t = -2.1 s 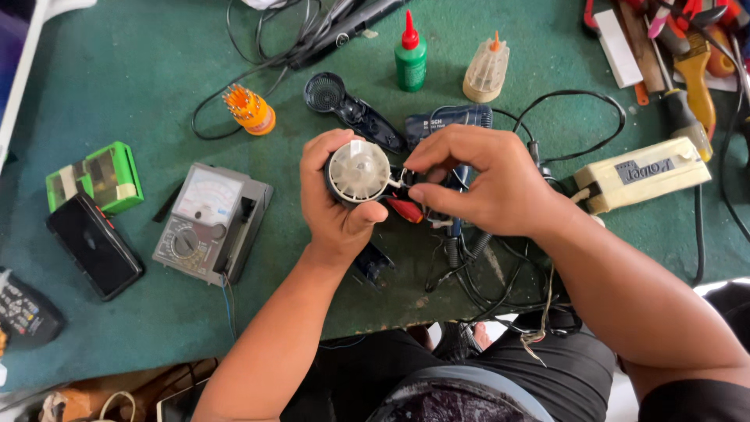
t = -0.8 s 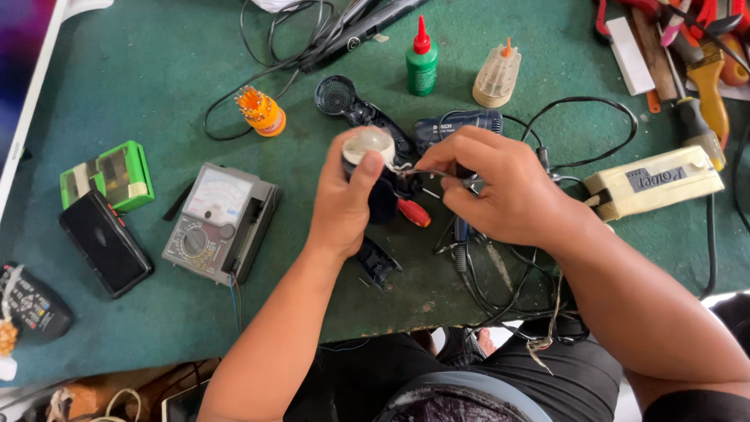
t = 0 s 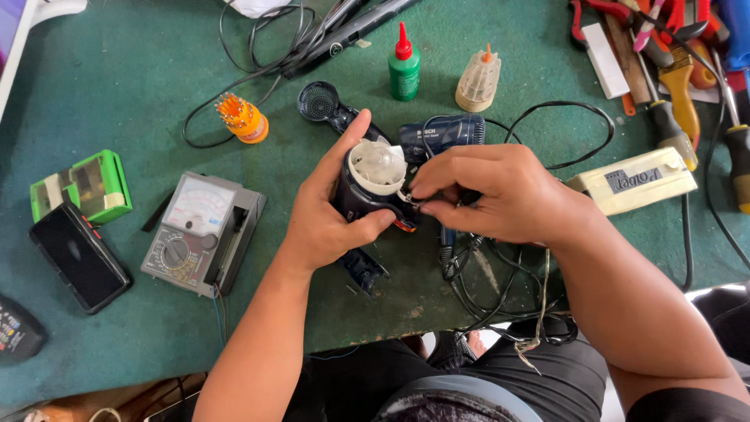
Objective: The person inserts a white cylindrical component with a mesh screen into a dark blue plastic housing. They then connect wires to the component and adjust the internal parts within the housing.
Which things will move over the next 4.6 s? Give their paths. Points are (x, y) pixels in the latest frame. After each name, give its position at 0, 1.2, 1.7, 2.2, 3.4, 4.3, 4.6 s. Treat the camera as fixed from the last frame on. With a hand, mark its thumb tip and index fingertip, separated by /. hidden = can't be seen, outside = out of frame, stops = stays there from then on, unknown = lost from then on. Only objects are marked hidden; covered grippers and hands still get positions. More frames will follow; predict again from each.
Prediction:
dark blue hair dryer body with white fan: (374, 182) (370, 161) (359, 161) (356, 167) (342, 152) (324, 152) (325, 152)
left hand: (389, 214)/(355, 114) (387, 195)/(359, 120) (378, 188)/(349, 115) (369, 196)/(342, 120) (364, 175)/(314, 116) (350, 174)/(301, 118) (349, 173)/(303, 118)
right hand: (421, 201)/(416, 193) (413, 207)/(412, 183) (401, 202)/(396, 196) (391, 220)/(400, 171) (406, 190)/(418, 139) (398, 206)/(396, 158) (398, 225)/(398, 152)

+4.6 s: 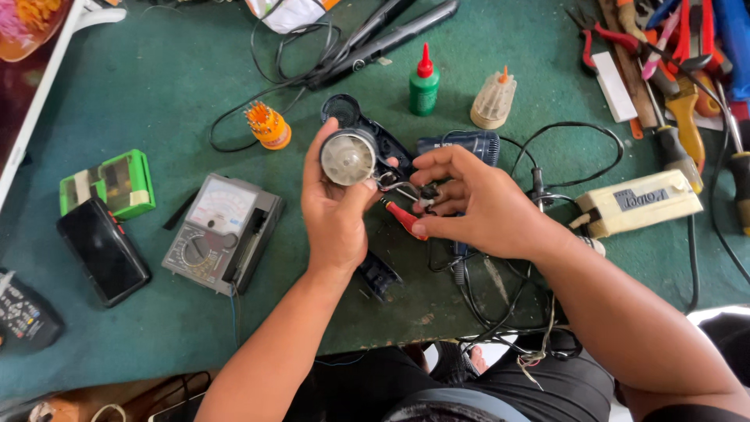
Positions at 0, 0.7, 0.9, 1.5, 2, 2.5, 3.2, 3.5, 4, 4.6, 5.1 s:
dark blue hair dryer body with white fan: (349, 159) (348, 160) (349, 162) (393, 161) (394, 167) (395, 162) (401, 161) (404, 166) (409, 171) (404, 172) (407, 187)
left hand: (370, 181)/(330, 127) (377, 179)/(330, 132) (375, 182)/(332, 133) (399, 191)/(361, 131) (423, 200)/(376, 143) (418, 193)/(378, 133) (410, 196)/(375, 127) (408, 201)/(378, 127) (407, 205)/(388, 130) (393, 197)/(395, 136) (399, 215)/(396, 149)
right hand: (416, 231)/(418, 163) (416, 214)/(421, 163) (415, 209)/(418, 165) (412, 200)/(421, 149) (431, 196)/(437, 135) (434, 202)/(444, 169) (428, 207)/(453, 169) (429, 213)/(460, 167) (426, 203)/(444, 135) (433, 182)/(431, 151) (437, 196)/(424, 156)

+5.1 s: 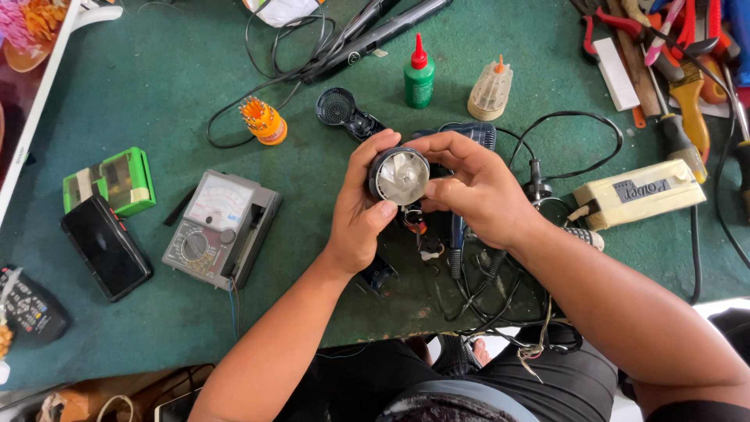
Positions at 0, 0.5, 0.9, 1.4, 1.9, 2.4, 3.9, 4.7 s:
dark blue hair dryer body with white fan: (398, 177) (399, 177) (387, 182) (379, 178) (382, 171) (391, 180) (384, 187) (386, 186)
left hand: (389, 205)/(387, 138) (406, 209)/(386, 136) (409, 220)/(380, 144) (410, 208)/(372, 147) (394, 212)/(371, 142) (395, 214)/(384, 142) (405, 224)/(380, 153) (401, 219)/(379, 157)
right hand: (429, 186)/(416, 146) (429, 188)/(416, 147) (418, 191)/(409, 156) (423, 198)/(414, 179) (430, 197)/(420, 156) (410, 199)/(425, 134) (443, 236)/(466, 218) (431, 237)/(417, 158)

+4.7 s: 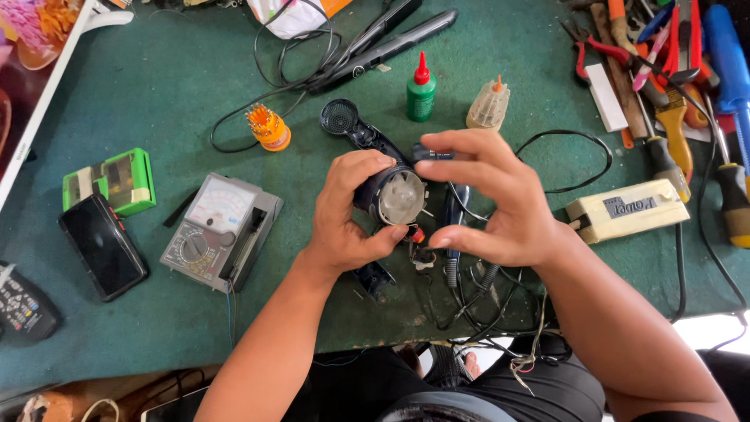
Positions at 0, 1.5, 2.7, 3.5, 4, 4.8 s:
dark blue hair dryer body with white fan: (391, 195) (399, 193) (409, 193) (394, 185) (394, 187) (398, 193)
left hand: (405, 226)/(386, 167) (419, 215)/(397, 164) (429, 220)/(402, 163) (409, 216)/(381, 156) (406, 215)/(384, 157) (408, 224)/(386, 165)
right hand: (435, 244)/(424, 169) (417, 212)/(433, 182) (420, 213)/(436, 170) (481, 174)/(462, 209) (474, 192)/(434, 149) (443, 212)/(433, 167)

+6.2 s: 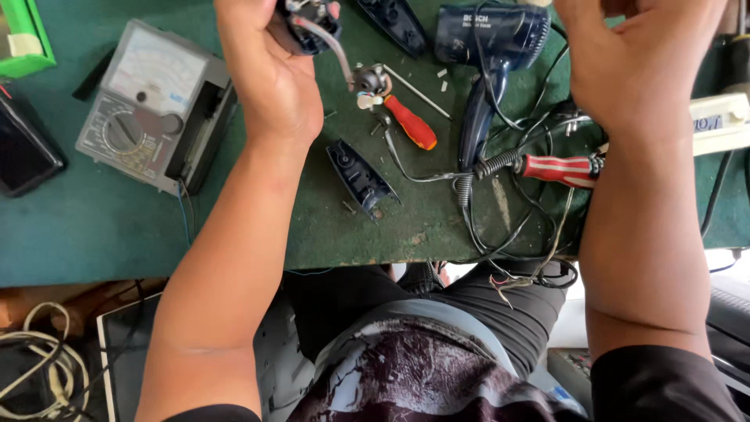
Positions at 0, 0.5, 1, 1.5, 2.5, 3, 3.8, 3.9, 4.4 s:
dark blue hair dryer body with white fan: (305, 23) outside outside outside outside outside outside outside outside
dark blue plastic handle shell: (360, 178) (360, 178) (360, 178) (360, 178) outside outside (374, 59) (374, 54) (396, 35)
left hand: outside outside outside outside outside outside (291, 6)/outside (296, 6)/outside outside
right hand: outside/(603, 20) outside outside (383, 91)/(392, 82) outside (447, 19)/outside (402, 93)/(387, 41) (405, 90)/(393, 37) (418, 49)/(424, 13)

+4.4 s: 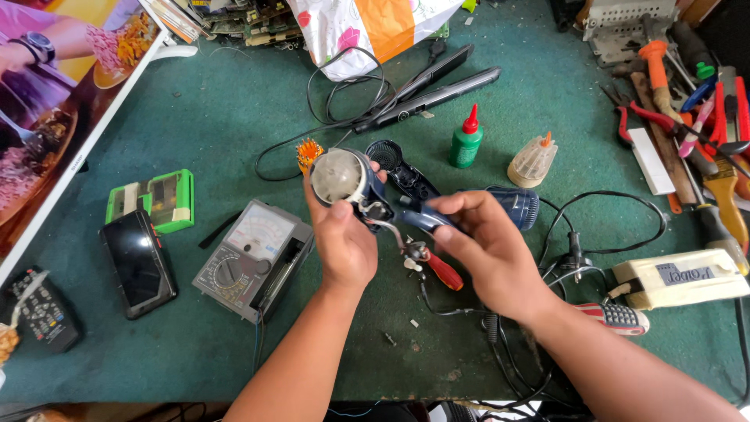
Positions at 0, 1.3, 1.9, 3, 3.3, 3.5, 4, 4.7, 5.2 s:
dark blue hair dryer body with white fan: (342, 179) (356, 179) (359, 188) (370, 176) (370, 173) (369, 175) (358, 172) (362, 176) (374, 178)
dark blue plastic handle shell: (427, 219) (428, 240) (444, 226) (441, 220) (444, 220) (446, 215) (437, 214) (436, 217) (436, 224)
left hand: (348, 204)/(329, 160) (367, 206)/(340, 157) (382, 216)/(332, 157) (390, 200)/(346, 152) (387, 197)/(344, 154) (389, 199)/(343, 153) (372, 196)/(331, 157) (376, 198)/(337, 154) (390, 204)/(350, 155)
right hand: (441, 231)/(444, 210) (447, 224)/(418, 210) (461, 216)/(434, 204) (460, 206)/(433, 204) (452, 217)/(437, 212) (461, 208)/(439, 216) (441, 234)/(427, 221) (427, 253)/(432, 253) (426, 252)/(440, 260)

